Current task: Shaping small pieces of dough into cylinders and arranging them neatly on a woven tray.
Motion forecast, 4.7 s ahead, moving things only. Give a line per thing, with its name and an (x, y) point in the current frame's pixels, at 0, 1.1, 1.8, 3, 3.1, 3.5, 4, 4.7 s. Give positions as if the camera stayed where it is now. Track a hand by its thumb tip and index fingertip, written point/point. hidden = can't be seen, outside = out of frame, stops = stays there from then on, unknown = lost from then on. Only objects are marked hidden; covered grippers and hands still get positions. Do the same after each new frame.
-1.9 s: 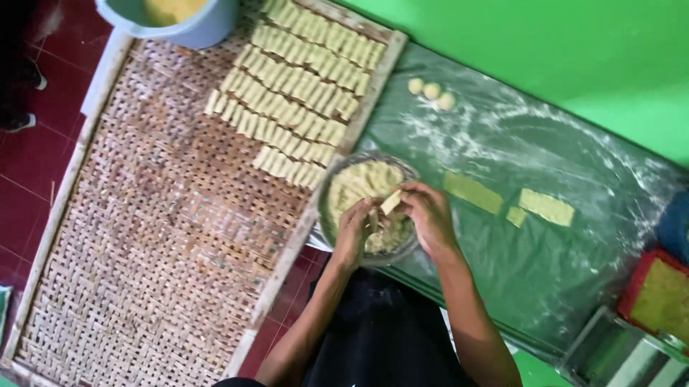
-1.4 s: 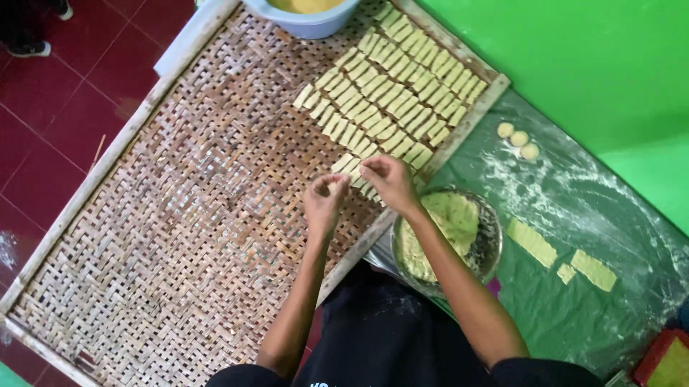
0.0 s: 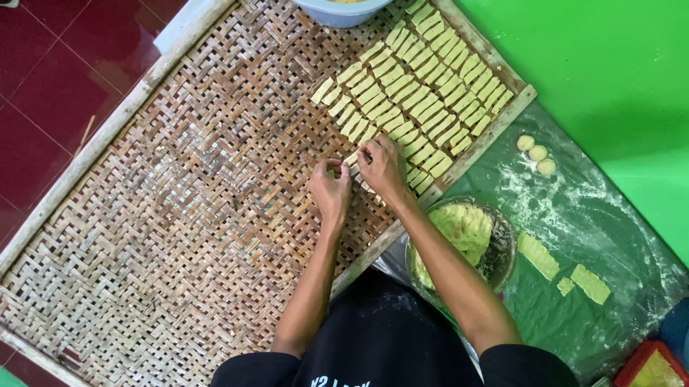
pale dough strip: hidden (351, 155) (347, 153) (330, 152) stops
pale dough strip: (567, 288) (567, 288) (567, 288) (567, 288) (567, 288) (563, 276) (558, 263) (562, 269)
pale dough strip: (562, 284) (562, 284) (562, 284) (562, 284) (562, 284) (561, 274) (560, 263) (557, 258)
left hand: (346, 167)/(343, 166) (347, 160)/(337, 149) (340, 162)/(338, 159) (404, 202)/(412, 190) (442, 217)/(455, 207) (530, 262)/(537, 258) (536, 259)/(539, 255) (541, 256)/(542, 251)
right hand: (361, 153)/(363, 152) (359, 153)/(358, 149) (354, 148)/(356, 146) (435, 193)/(432, 187) (469, 211)/(466, 204) (544, 259)/(544, 253) (551, 263)/(551, 260) (560, 267)/(560, 264)

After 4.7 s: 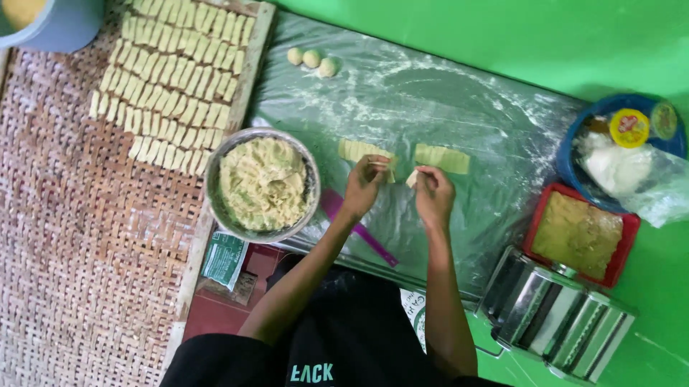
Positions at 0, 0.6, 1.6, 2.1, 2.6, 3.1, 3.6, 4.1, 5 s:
pale dough strip: (412, 177) (240, 195) (127, 151) (132, 151) (123, 150) stops
pale dough strip: (383, 168) hidden hidden hidden hidden (89, 154) (105, 150) (120, 151) (114, 145)
left hand: (386, 171)/(387, 165) (241, 205)/(244, 204) (122, 160)/(130, 166) (117, 160)/(125, 168) (98, 164)/(102, 161) (84, 152)/(90, 151) (103, 155)/(106, 154) (121, 156)/(119, 155) (128, 158)/(122, 155)
right hand: (419, 176)/(418, 172) (251, 190)/(253, 186) (141, 146)/(142, 144) (149, 146)/(149, 144) (127, 136)/(126, 136) (106, 160)/(110, 151) (126, 146)/(122, 143) (138, 145)/(137, 141) (134, 134)/(128, 128)

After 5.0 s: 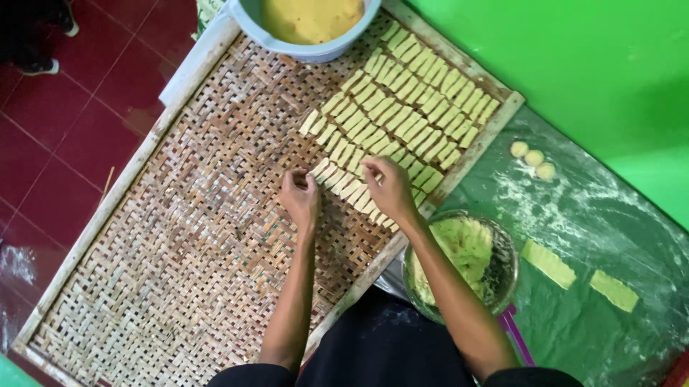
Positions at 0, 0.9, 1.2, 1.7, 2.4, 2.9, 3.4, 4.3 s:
pale dough strip: hidden (570, 265) (573, 265) (578, 265) (587, 289) (576, 305) (436, 248) (309, 164)
pale dough strip: hidden (563, 261) (570, 266) (582, 275) (601, 289) (545, 315) hidden hidden
left hand: (311, 178)/(307, 173) (536, 281)/(548, 275) (564, 269)/(569, 259) (557, 253)/(556, 245) (594, 280)/(588, 276) (545, 294)/(546, 300) (422, 253)/(421, 252) (310, 173)/(306, 180)
right hand: (364, 172)/(360, 164) (553, 275)/(555, 266) (571, 267)/(579, 257) (567, 259)/(571, 258) (584, 282)/(576, 278) (572, 294)/(568, 287) (440, 245)/(439, 238) (321, 158)/(319, 155)

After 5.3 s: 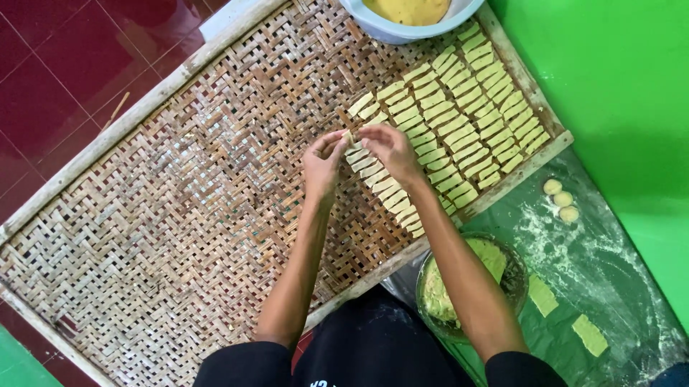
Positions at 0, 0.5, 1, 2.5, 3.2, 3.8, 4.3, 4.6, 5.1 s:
pale dough strip: hidden hidden hidden hidden (512, 276) (514, 279) (518, 294) (516, 295) (509, 295)
left hand: (348, 141)/(342, 133) (354, 145)/(347, 133) (347, 147)/(343, 144) (385, 172)/(385, 171) (515, 296)/(518, 290) (518, 274)/(516, 267) (522, 275)/(521, 271) stops
right hand: (362, 144)/(359, 131) (363, 149)/(366, 146) (367, 140)/(365, 137) (506, 271)/(506, 269) (509, 281)/(514, 277) (515, 280)/(516, 278) (520, 299)/(520, 293) (518, 299)/(517, 293) (510, 299)/(509, 293)

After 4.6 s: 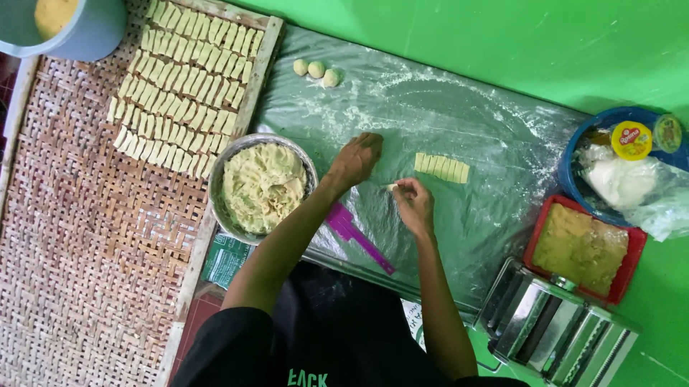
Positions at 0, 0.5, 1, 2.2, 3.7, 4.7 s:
pale dough strip: (392, 187) (389, 192) (388, 193) (390, 198) (144, 145) (149, 146)
pale dough strip: hidden hidden (374, 160) (359, 146) hidden hidden
left hand: (378, 157)/(379, 154) (375, 158)/(377, 154) (372, 161)/(375, 154) (358, 155)/(366, 142) (131, 154)/(136, 157) (129, 154)/(134, 158)
right hand: (396, 191)/(396, 185) (392, 195)/(393, 190) (392, 196)/(393, 191) (394, 200)/(391, 196) (154, 140)/(152, 136) (166, 139)/(164, 137)

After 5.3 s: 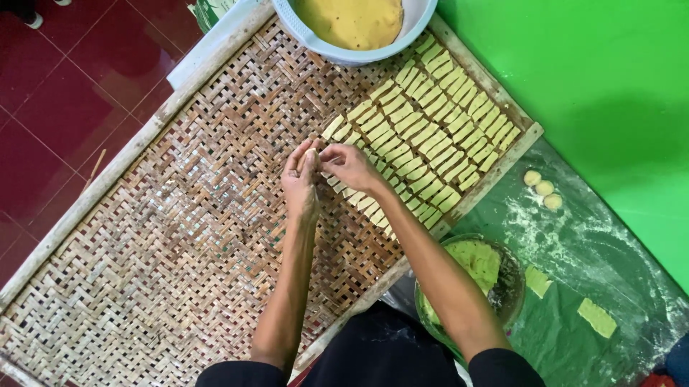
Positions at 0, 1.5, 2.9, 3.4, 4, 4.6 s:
pale dough strip: (319, 151) (321, 144) (393, 194) stops
left hand: (313, 154)/(307, 141) (307, 155)/(303, 155) (524, 291)/(529, 284) (516, 260)/(522, 249) (506, 246)/(509, 241) (533, 266)/(533, 260)
right hand: (318, 166)/(320, 159) (329, 144)/(327, 141) (518, 280)/(520, 273) (511, 256)/(516, 248) (525, 263)/(524, 258) (524, 262)/(524, 258)

